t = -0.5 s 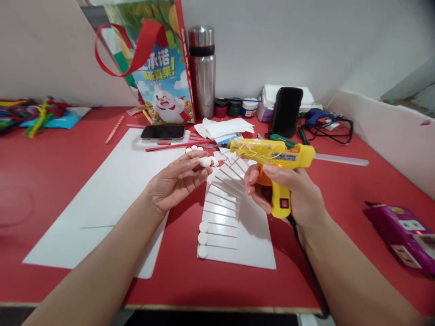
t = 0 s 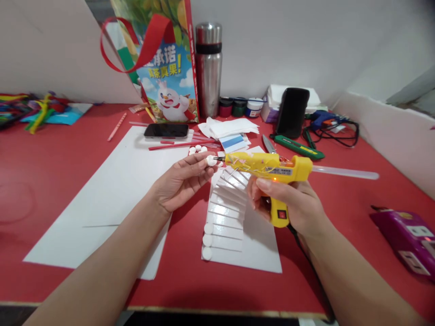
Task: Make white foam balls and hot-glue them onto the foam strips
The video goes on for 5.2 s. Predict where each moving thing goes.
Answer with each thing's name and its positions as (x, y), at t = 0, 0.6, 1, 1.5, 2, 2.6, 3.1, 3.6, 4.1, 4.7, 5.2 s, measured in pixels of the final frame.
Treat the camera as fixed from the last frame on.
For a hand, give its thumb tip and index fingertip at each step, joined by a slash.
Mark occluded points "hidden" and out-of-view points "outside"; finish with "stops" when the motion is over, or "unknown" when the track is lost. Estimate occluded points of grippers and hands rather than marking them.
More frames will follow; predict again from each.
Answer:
yellow hot glue gun: (273, 169) (274, 170) (270, 170) (270, 169) (269, 171) (270, 169) (270, 170) (269, 169) (267, 170) (265, 171) (295, 157)
white foam ball: (211, 160) (213, 162) (213, 162) (212, 160) (211, 160) (212, 161) (211, 162) (212, 161) (210, 160) (208, 157) (217, 174)
left hand: (209, 165)/(211, 152) (209, 166)/(212, 154) (210, 167)/(212, 154) (209, 166)/(210, 155) (209, 165)/(209, 154) (210, 166)/(210, 155) (209, 166)/(211, 154) (209, 166)/(211, 155) (208, 165)/(210, 155) (209, 162)/(207, 154) (218, 178)/(218, 168)
right hand: (258, 182)/(258, 199) (256, 182)/(268, 204) (254, 184)/(266, 203) (253, 181)/(265, 203) (251, 184)/(264, 206) (253, 182)/(264, 202) (253, 181)/(266, 202) (251, 182)/(265, 203) (251, 182)/(264, 202) (248, 186)/(262, 205) (286, 164)/(272, 186)

